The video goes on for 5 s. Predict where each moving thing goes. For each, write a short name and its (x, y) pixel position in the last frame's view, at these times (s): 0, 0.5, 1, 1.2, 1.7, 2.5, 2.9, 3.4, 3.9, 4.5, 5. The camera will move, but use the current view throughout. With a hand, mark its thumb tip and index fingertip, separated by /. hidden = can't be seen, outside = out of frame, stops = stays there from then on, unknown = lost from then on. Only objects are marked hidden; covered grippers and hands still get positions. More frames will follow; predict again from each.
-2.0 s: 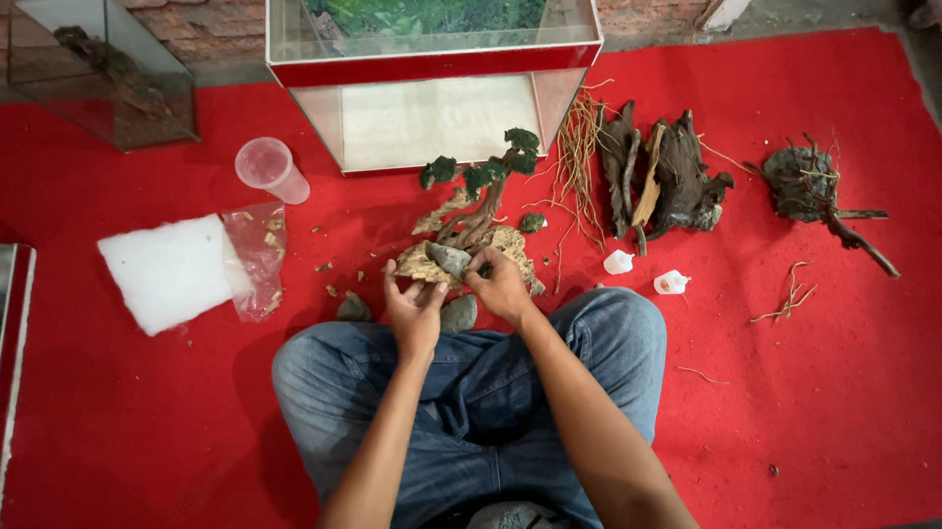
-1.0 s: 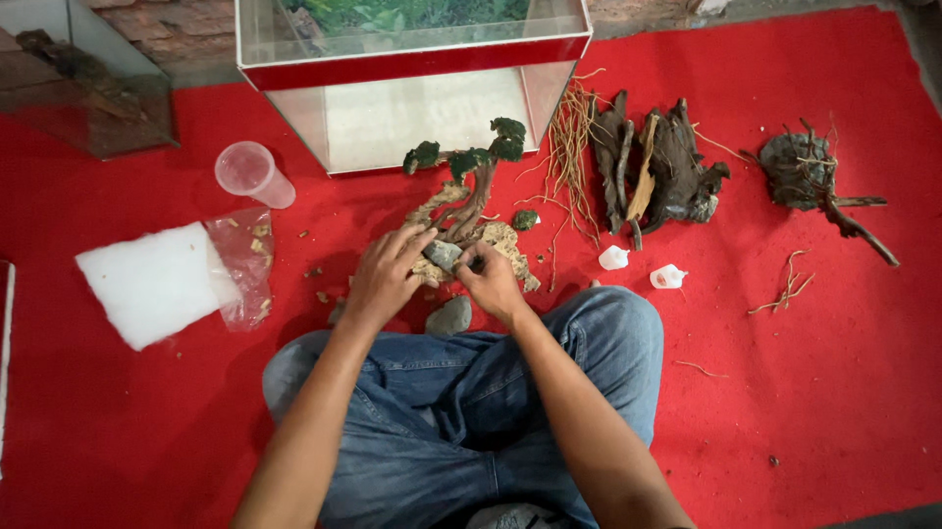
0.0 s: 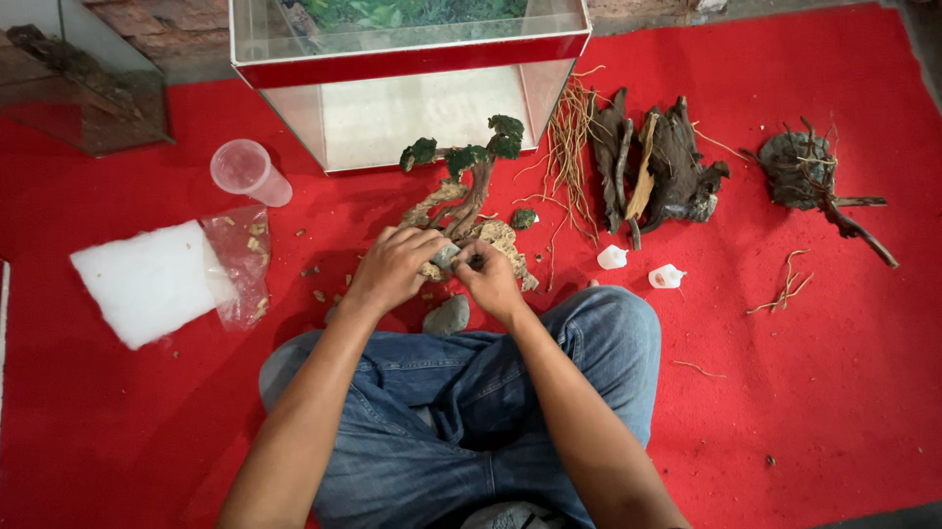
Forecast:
right hand: (457, 265)/(457, 260) (490, 241)/(490, 244) (464, 256)/(466, 253) (448, 266)/(455, 265) (441, 271)/(444, 268) (445, 268)/(441, 268) (449, 273)/(447, 266) (445, 272)/(445, 266) (446, 268)/(441, 268) (440, 264)/(444, 257) (440, 264)/(452, 261)

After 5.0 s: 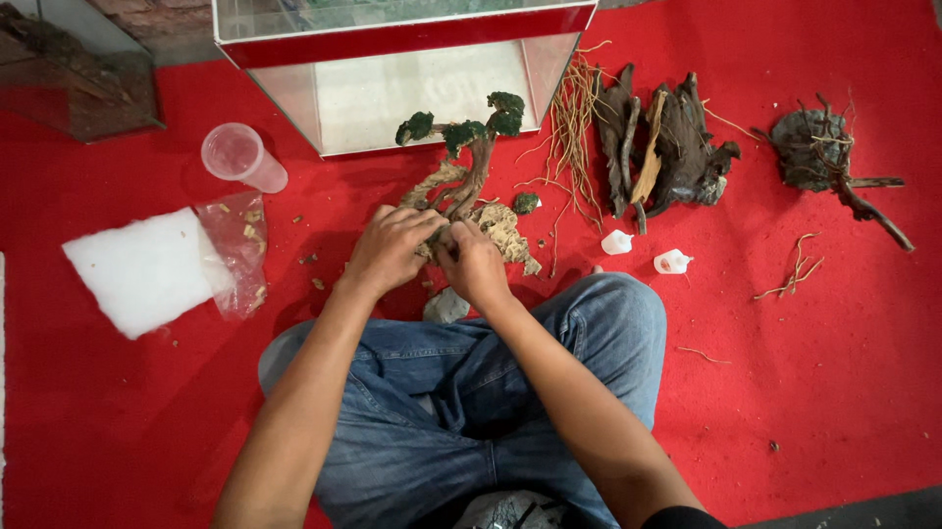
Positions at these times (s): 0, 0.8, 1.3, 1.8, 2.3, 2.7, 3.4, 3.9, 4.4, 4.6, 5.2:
left hand: (424, 259)/(442, 224) (423, 260)/(440, 227) (419, 258)/(439, 227) (418, 251)/(433, 236) (421, 260)/(437, 219) (419, 253)/(429, 241) (419, 253)/(423, 246) (416, 258)/(426, 236) (419, 257)/(443, 217) stops
right hand: (438, 251)/(450, 247) (434, 245)/(447, 240) (437, 248)/(448, 242) (432, 243)/(444, 236) (446, 255)/(441, 217) (447, 258)/(447, 230) (451, 255)/(442, 226) (447, 261)/(444, 231) stops

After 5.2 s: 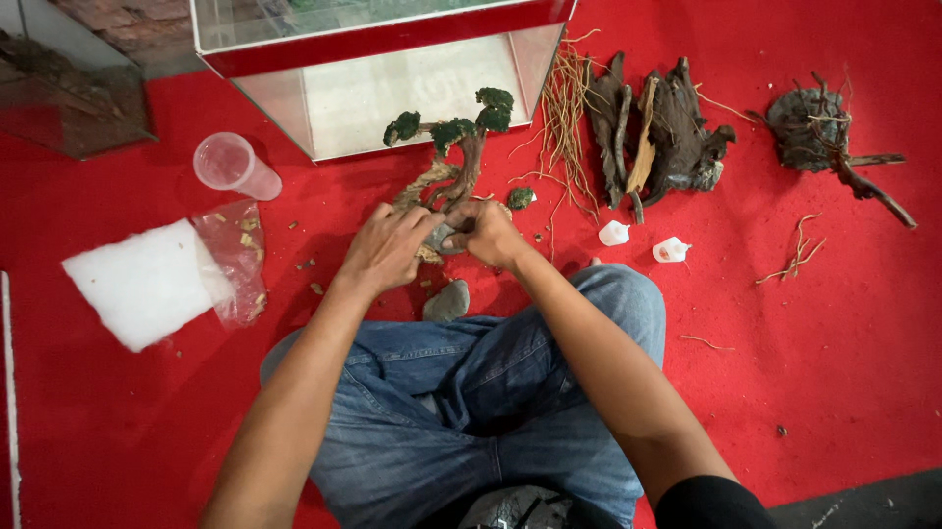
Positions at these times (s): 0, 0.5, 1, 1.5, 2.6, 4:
small white glue bottle: (614, 234) (614, 234) (614, 234) (614, 234) (478, 233) (449, 238)
right hand: (444, 245)/(445, 225) (519, 214)/(522, 193) (612, 266)/(633, 244) (602, 259)/(621, 246) (479, 249)/(476, 224) (454, 251)/(462, 237)

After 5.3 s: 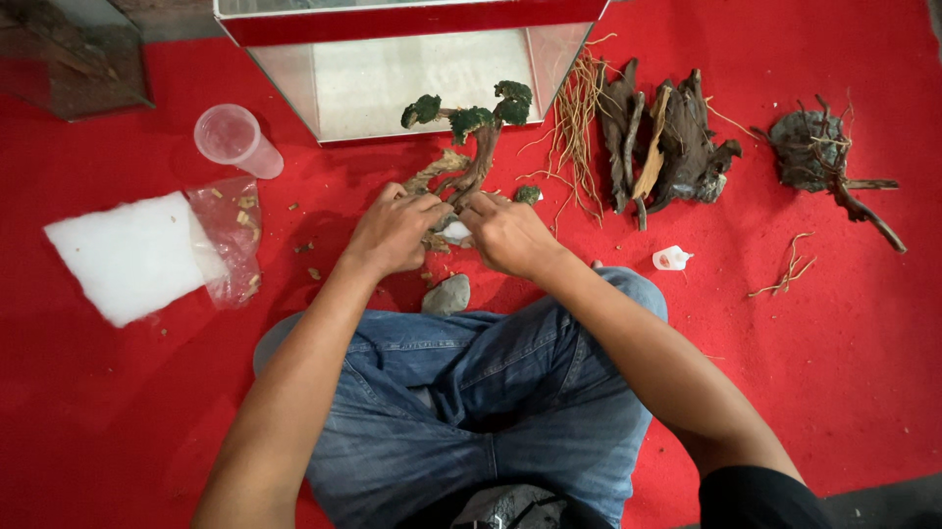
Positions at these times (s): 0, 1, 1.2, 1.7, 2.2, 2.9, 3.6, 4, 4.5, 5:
small white glue bottle: (459, 229) (465, 231) (465, 232) (463, 233) (464, 233) (471, 226) (521, 173) (515, 180) (481, 224) (472, 230)
right hand: (462, 241)/(470, 228) (465, 243)/(479, 230) (465, 244)/(480, 231) (467, 249)/(478, 233) (469, 249)/(478, 233) (472, 243)/(479, 222) (510, 192)/(520, 167) (506, 196)/(517, 170) (480, 237)/(476, 215) (473, 242)/(476, 224)

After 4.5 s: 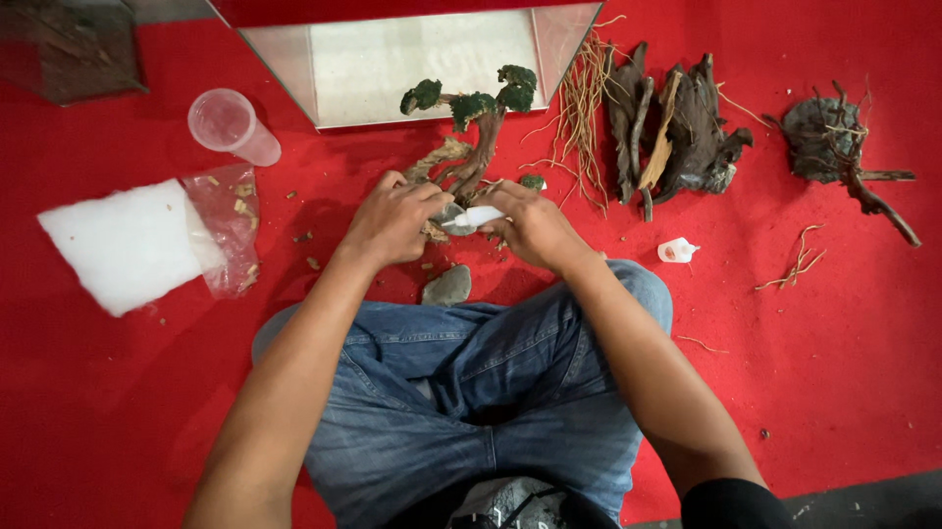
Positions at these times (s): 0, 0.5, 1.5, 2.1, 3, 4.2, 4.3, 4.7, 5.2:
small white glue bottle: (481, 216) (472, 221) (482, 216) (468, 220) (470, 218) (602, 201) (600, 208) (600, 216) (601, 217)
right hand: (481, 229)/(476, 206) (473, 234)/(477, 215) (483, 231)/(480, 211) (469, 231)/(479, 213) (467, 229)/(476, 211) (590, 214)/(593, 193) (592, 220)/(597, 202) (592, 219)/(598, 202) (591, 227)/(598, 198)

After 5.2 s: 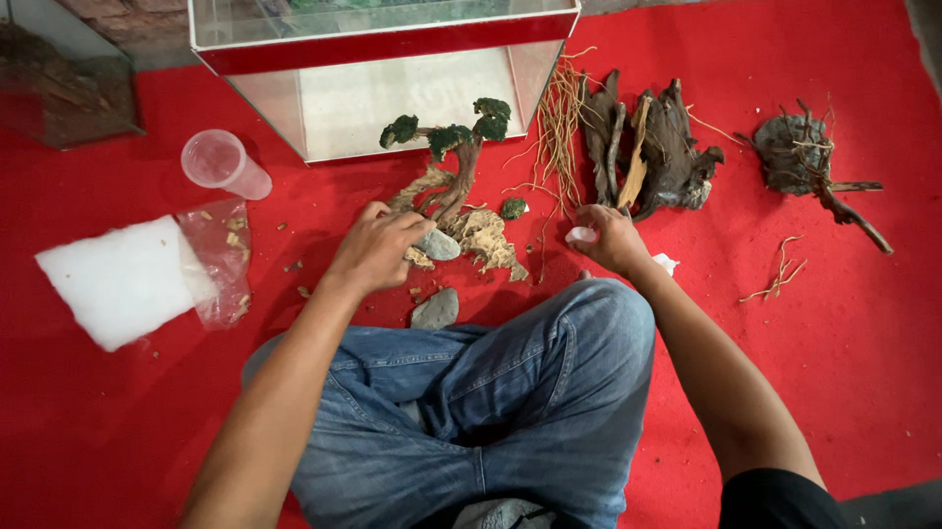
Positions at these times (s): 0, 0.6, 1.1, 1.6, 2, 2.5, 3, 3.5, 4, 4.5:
miniature driftwood tree with green foliage and tan base: (452, 198) (452, 198) (452, 198) (452, 198) (452, 198) (449, 201) (453, 207) (447, 231) (442, 238) (424, 220)
flat light grey stone: (436, 244) (436, 244) (438, 244) (436, 244) (433, 243) (426, 242) (428, 248) (424, 269) (418, 272) (405, 260)
left hand: (402, 264)/(428, 233) (403, 265)/(429, 231) (404, 265)/(429, 230) (404, 264)/(428, 230) (403, 261)/(432, 204) (410, 268)/(317, 247) (438, 256)/(358, 258) (427, 261)/(383, 269) (420, 260)/(382, 265) (401, 249)/(370, 259)
right hand: (572, 247)/(578, 219) (565, 239)/(580, 202) (457, 265)/(453, 232) (442, 267)/(450, 239) (443, 267)/(450, 240) (438, 269)/(444, 238) (446, 273)/(445, 241) (472, 240)/(488, 226) (476, 241)/(477, 239) (469, 230)/(470, 225)

